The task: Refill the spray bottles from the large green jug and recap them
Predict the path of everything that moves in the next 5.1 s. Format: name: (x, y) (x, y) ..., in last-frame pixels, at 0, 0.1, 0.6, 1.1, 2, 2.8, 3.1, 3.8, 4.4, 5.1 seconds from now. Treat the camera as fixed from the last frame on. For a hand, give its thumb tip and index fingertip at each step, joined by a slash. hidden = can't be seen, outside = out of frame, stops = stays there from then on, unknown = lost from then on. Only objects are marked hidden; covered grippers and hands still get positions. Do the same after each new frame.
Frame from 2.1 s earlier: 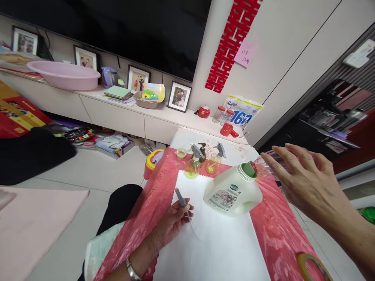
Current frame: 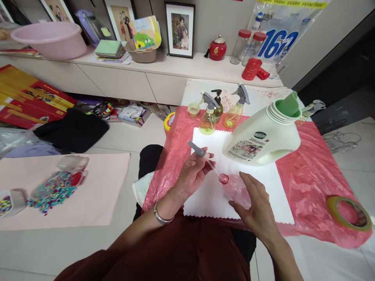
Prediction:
pink translucent spray bottle: (237, 190) (234, 190) (231, 193) (230, 196) (221, 184) (224, 189) (221, 187) (218, 183) (215, 177) (216, 182)
grey spray head with pink collar: (197, 150) (202, 154) (211, 161) (214, 162) (196, 154) (200, 155) (196, 154) (195, 154) (193, 148) (215, 159)
left hand: (205, 159)/(206, 150) (210, 164)/(211, 153) (219, 171)/(222, 163) (220, 176)/(224, 168) (203, 160)/(206, 155) (206, 167)/(211, 159) (201, 162)/(206, 156) (200, 161)/(204, 156) (203, 159)/(204, 151) (221, 173)/(217, 162)
right hand: (234, 196)/(240, 174) (230, 197)/(239, 174) (227, 200)/(237, 175) (231, 204)/(237, 180) (219, 205)/(239, 180) (244, 189)/(224, 182) (236, 204)/(224, 182) (225, 201)/(230, 180) (236, 195)/(225, 186) (224, 190)/(225, 176)

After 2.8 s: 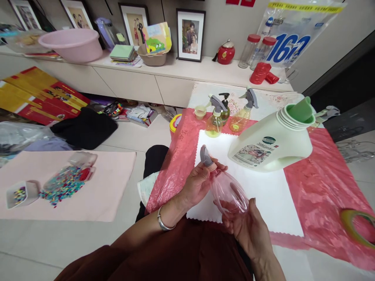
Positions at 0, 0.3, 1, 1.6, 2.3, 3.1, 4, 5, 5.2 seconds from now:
pink translucent spray bottle: (229, 194) (226, 191) (224, 188) (220, 181) (221, 186) (215, 148) (222, 135) (227, 129) (226, 128)
grey spray head with pink collar: (206, 158) (203, 157) (201, 156) (199, 151) (221, 163) (238, 138) (238, 118) hidden hidden
round yellow spray bottle with grey trigger: (214, 124) (214, 124) (214, 124) (214, 124) (214, 124) (214, 124) (214, 124) (197, 117) (199, 116)
left hand: (212, 170)/(217, 162) (207, 164)/(212, 159) (206, 164)/(210, 159) (209, 162)/(210, 154) (227, 177)/(223, 165) (200, 170)/(202, 161) (199, 173)/(205, 166) (194, 101)/(191, 97) (195, 103)/(195, 99)
right hand: (250, 196)/(229, 187) (242, 210)/(229, 187) (230, 206)/(235, 185) (242, 201)/(230, 191) (228, 194)/(230, 181) (236, 137)/(235, 136) (244, 116)/(238, 117) (242, 118)/(237, 120) (242, 119)/(236, 121)

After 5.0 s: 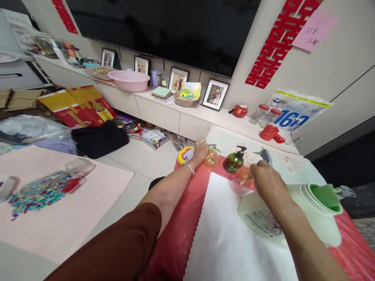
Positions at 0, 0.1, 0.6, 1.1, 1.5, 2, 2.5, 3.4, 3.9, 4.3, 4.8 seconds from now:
round yellow spray bottle with grey trigger: (211, 158) (213, 158) (224, 166) (224, 166) (224, 166) (224, 166) (224, 166) (224, 166) (223, 158) (224, 156) (226, 153)
small pale jug cap: hidden hidden hidden (215, 151) (213, 155) (219, 187) (206, 164) (211, 159) (212, 156) stops
left hand: (212, 145)/(210, 140) (212, 146)/(212, 142) (216, 156)/(217, 147) (218, 157)/(215, 147) (215, 158)/(212, 148) (216, 196)/(214, 175) (206, 169)/(209, 160) (223, 155)/(222, 151) (234, 168)/(229, 162) (236, 163)/(231, 152) (232, 162)/(225, 142)
right hand: (260, 175)/(254, 175) (260, 176)/(253, 176) (264, 176)/(253, 174) (252, 179)/(246, 170) (246, 174)/(244, 168) (219, 190)/(223, 171) (223, 212)/(230, 197) (222, 228)/(224, 213) (221, 228)/(222, 214) (219, 228)/(219, 216) (223, 228)/(220, 217)

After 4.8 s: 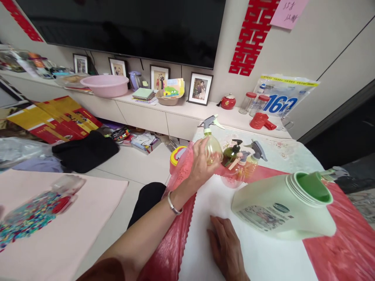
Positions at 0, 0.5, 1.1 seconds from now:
round yellow spray bottle with grey trigger: (212, 150) (215, 167) (219, 186)
right hand: (215, 231)/(211, 219) (222, 223)/(226, 205) (223, 223)/(224, 206)

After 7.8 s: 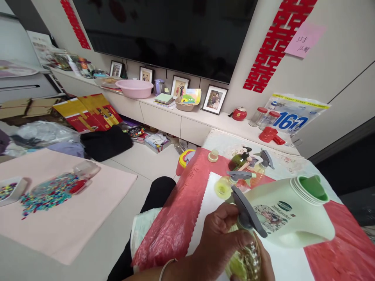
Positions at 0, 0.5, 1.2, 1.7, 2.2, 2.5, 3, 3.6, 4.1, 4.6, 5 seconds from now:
ribbed yellowish spray bottle: hidden hidden outside (374, 213) (370, 202) (369, 199) (371, 199) (374, 193) (373, 187) outside (272, 269)
grey spray head with green collar: (247, 212) (239, 198) (218, 202) (221, 203) (222, 203) (221, 204) (222, 204) (222, 204) (222, 205) (217, 199) (202, 186)
left hand: (260, 242)/(252, 215) (247, 221)/(242, 203) (217, 214)/(223, 206) (220, 215)/(225, 207) (222, 216)/(227, 209) (223, 216)/(227, 209) (223, 217)/(227, 210) (223, 219)/(227, 210) (223, 218)/(227, 210) (220, 210)/(222, 202) (207, 195)/(202, 196)

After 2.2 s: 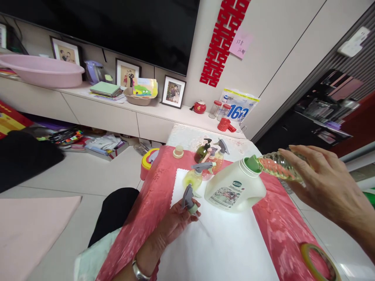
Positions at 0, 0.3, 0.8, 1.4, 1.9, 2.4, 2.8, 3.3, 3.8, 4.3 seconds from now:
ribbed yellowish spray bottle: (281, 166) (281, 165) (281, 164) (283, 161) (282, 157) (307, 192) (233, 238) (217, 240) (212, 245) (211, 248)
grey spray head with green collar: (189, 199) (189, 199) (190, 199) (190, 200) (190, 200) (185, 196) (167, 189) (180, 198) (190, 210) (190, 212)
left hand: (190, 212)/(195, 202) (191, 212)/(195, 202) (191, 212)/(195, 203) (192, 213)/(195, 203) (191, 213)/(195, 203) (188, 206)/(190, 197) (173, 196)/(168, 199) (187, 212)/(185, 200) (195, 224)/(195, 208) (195, 231)/(198, 214)
right hand: (290, 171)/(281, 153) (291, 169)/(281, 152) (290, 168)/(281, 152) (290, 165)/(280, 149) (295, 164)/(276, 150) (296, 219)/(315, 179) (232, 246)/(238, 219) (215, 248)/(223, 218) (209, 254)/(219, 223) (215, 258)/(219, 225)

